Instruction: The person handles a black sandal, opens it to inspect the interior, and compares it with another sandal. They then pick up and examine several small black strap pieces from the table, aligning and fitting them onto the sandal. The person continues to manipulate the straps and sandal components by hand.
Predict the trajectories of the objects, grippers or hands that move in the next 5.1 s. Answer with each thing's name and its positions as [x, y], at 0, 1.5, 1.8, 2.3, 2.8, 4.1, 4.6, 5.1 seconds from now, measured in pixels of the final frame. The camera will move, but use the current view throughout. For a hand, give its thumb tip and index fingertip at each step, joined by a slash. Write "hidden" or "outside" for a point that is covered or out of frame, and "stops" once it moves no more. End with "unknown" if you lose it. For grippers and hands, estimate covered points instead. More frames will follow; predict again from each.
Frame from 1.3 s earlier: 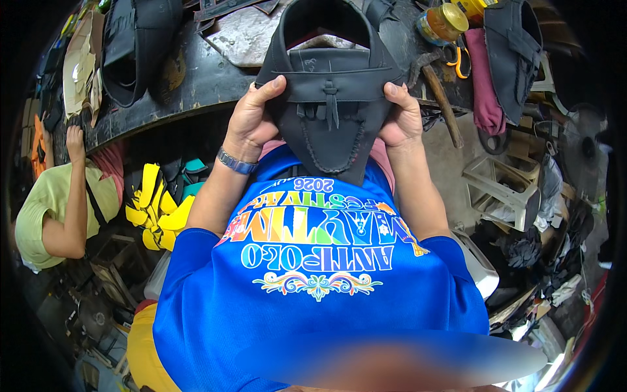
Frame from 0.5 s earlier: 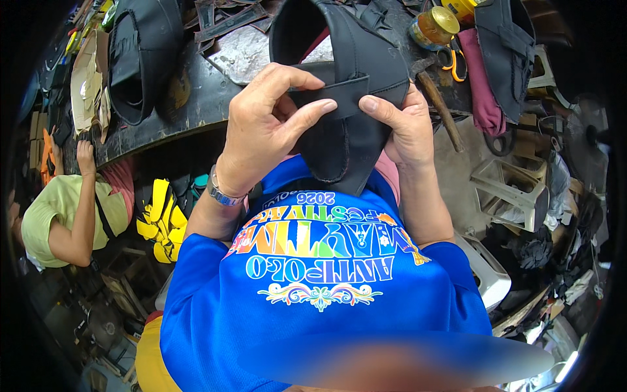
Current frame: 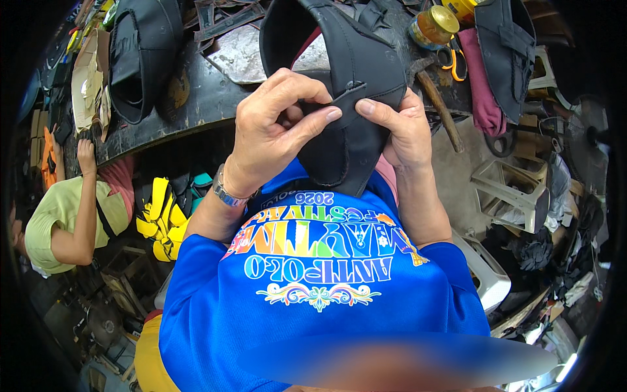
black tasseled shoe upper: [343, 83] [338, 101] [337, 100] [335, 107] [330, 107] [310, 36] stops
wooden-handled hammer: [438, 100] [438, 100] [438, 100] [438, 100] [438, 100] [441, 93] [334, 35] [345, 47]
left hand: [333, 115]/[327, 99] [343, 56]/[339, 67] [341, 65]/[328, 62] [326, 78]/[325, 81] [322, 73]/[323, 73] [218, 2]/outside [223, 2]/outside [226, 1]/outside
right hand: [363, 107]/[361, 82] [374, 88]/[368, 67] [369, 87]/[369, 64] [366, 90]/[364, 67] [375, 128]/[356, 92] [437, 110]/[445, 81] [323, 75]/[320, 34] [344, 78]/[348, 45]

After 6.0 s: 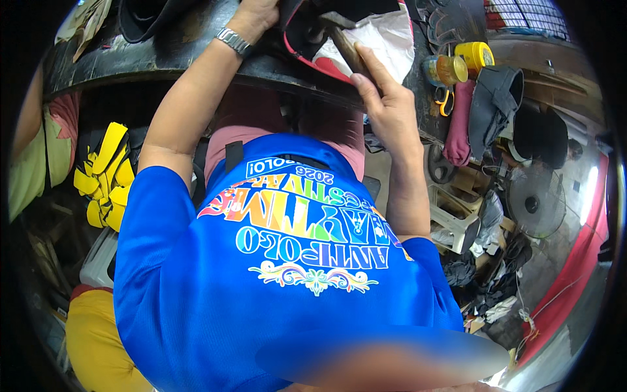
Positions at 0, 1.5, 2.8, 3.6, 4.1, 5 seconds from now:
black tasseled shoe upper: [348, 29] [312, 45] [338, 33] [359, 41] stops
wooden-handled hammer: [348, 54] [367, 63] [409, 95] [410, 109] stops
yellow-handled scissors: [444, 98] [444, 98] [444, 98] [442, 116] [438, 129] [360, 87]
left hand: outside outside outside [325, 40]/[327, 31] [333, 41]/[324, 39] [348, 22]/[339, 19]
right hand: [356, 80]/[365, 48] [375, 82]/[391, 51] [420, 113]/[426, 105] [440, 118]/[447, 109] [423, 150]/[448, 126] [374, 111]/[373, 81]

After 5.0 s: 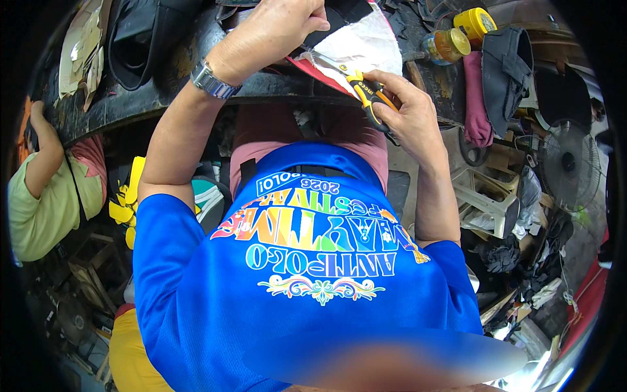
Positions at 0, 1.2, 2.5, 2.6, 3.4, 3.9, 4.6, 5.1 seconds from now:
black tasseled shoe upper: [343, 37] [337, 36] [313, 50] [314, 46] [331, 39] [327, 39] stops
wooden-handled hammer: [415, 76] hidden [336, 55] [349, 58] [421, 94] stops
yellow-handled scissors: [359, 83] [451, 95] stops
left hand: [324, 22]/[315, 21] [302, 71]/[321, 49] [277, 80]/[281, 60] [267, 58]/[268, 41] [290, 75]/[288, 50] [289, 73]/[287, 52] [281, 66]/[282, 57] [290, 70]/[294, 56]
right hand: [378, 105]/[370, 74] [389, 71]/[398, 53] [336, 69]/[336, 42] [353, 79]/[353, 54] [315, 92]/[316, 59] [319, 77]/[316, 70] [316, 82]/[312, 73] [322, 77]/[315, 69]

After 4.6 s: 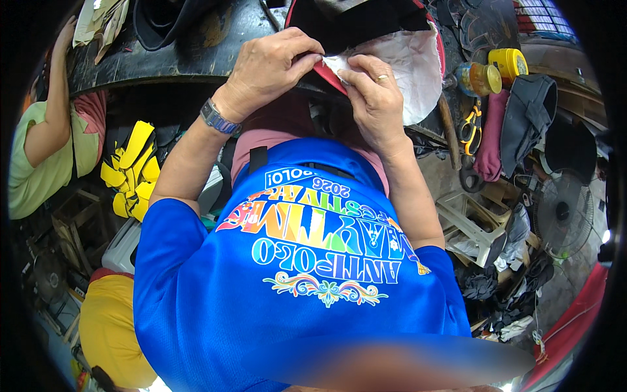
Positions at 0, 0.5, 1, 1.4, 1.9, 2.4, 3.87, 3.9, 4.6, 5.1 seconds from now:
black tasseled shoe upper: [367, 41] [369, 40] [368, 40] [367, 39] [368, 43] [369, 46] [381, 52] [381, 55] [358, 58] [360, 51]
wooden-handled hammer: [447, 120] [447, 120] [447, 120] [447, 120] [447, 120] [447, 120] [386, 77] [382, 83] [446, 107] [443, 124]
left hand: [316, 58]/[318, 49] [324, 65]/[330, 52] [326, 65]/[336, 52] [316, 71]/[328, 62] [309, 75]/[322, 63] [306, 73]/[325, 59] [327, 32]/outside [329, 28]/outside [299, 24]/outside [304, 27]/outside
right hand: [347, 83]/[346, 74] [354, 80]/[350, 70] [359, 76]/[354, 66] [356, 78]/[356, 43] [345, 90]/[339, 65] [371, 86]/[389, 50] [375, 91]/[378, 71] [376, 92]/[379, 73] [429, 102]/[439, 86] [336, 54]/[337, 47]

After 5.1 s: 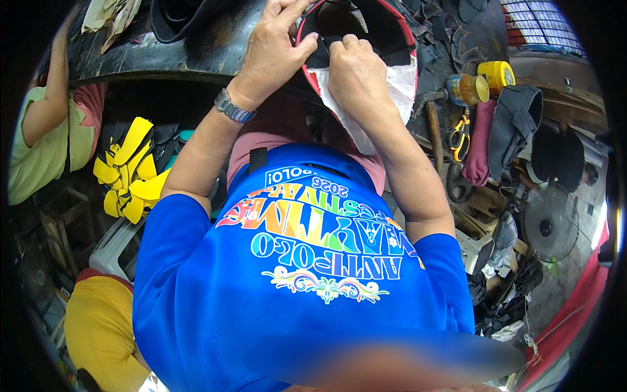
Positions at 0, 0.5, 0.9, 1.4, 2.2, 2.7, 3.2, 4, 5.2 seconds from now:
black tasseled shoe upper: [361, 61] [355, 67] [375, 63] [410, 82] [388, 95] [379, 95] [394, 104] [391, 121] [374, 115]
left hand: [312, 35]/outside [317, 39]/[347, 14] [326, 39]/[351, 7] [356, 54]/[373, 51] [345, 61]/[370, 65] [348, 76]/[362, 64] [380, 105]/[387, 80] [388, 130]/[397, 107] [357, 88]/[360, 78]
right hand: [337, 63]/[338, 57] [363, 43]/[357, 50] [332, 121]/[365, 73] [460, 107]/[459, 80] [428, 112]/[419, 88] [418, 117]/[405, 89] [393, 130]/[414, 107] [410, 120]/[419, 121] [422, 123]/[414, 101]

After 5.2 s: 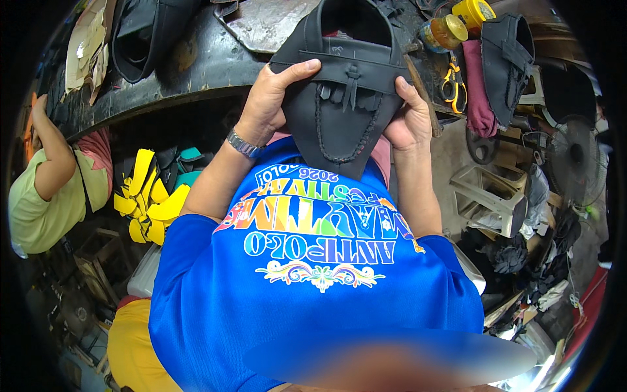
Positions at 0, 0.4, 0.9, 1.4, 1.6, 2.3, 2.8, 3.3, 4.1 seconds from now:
black tasseled shoe upper: [345, 86] [346, 88] [347, 93] [347, 89] [348, 88] [347, 79] [341, 85] [331, 88] [339, 89]
left hand: [314, 65]/[320, 54] [305, 62]/[321, 58] [303, 65]/[328, 67] [298, 63]/[327, 66] [303, 62]/[327, 64] [307, 67]/[315, 31] [336, 64]/[342, 46] [334, 51]/[339, 55] [328, 82]/[323, 74]
right hand: [398, 80]/[385, 60] [392, 82]/[381, 64] [402, 95]/[377, 74] [391, 84]/[373, 68] [396, 84]/[385, 64] [390, 86]/[371, 53] [383, 72]/[418, 34] [356, 89]/[352, 65] [352, 77]/[362, 51]

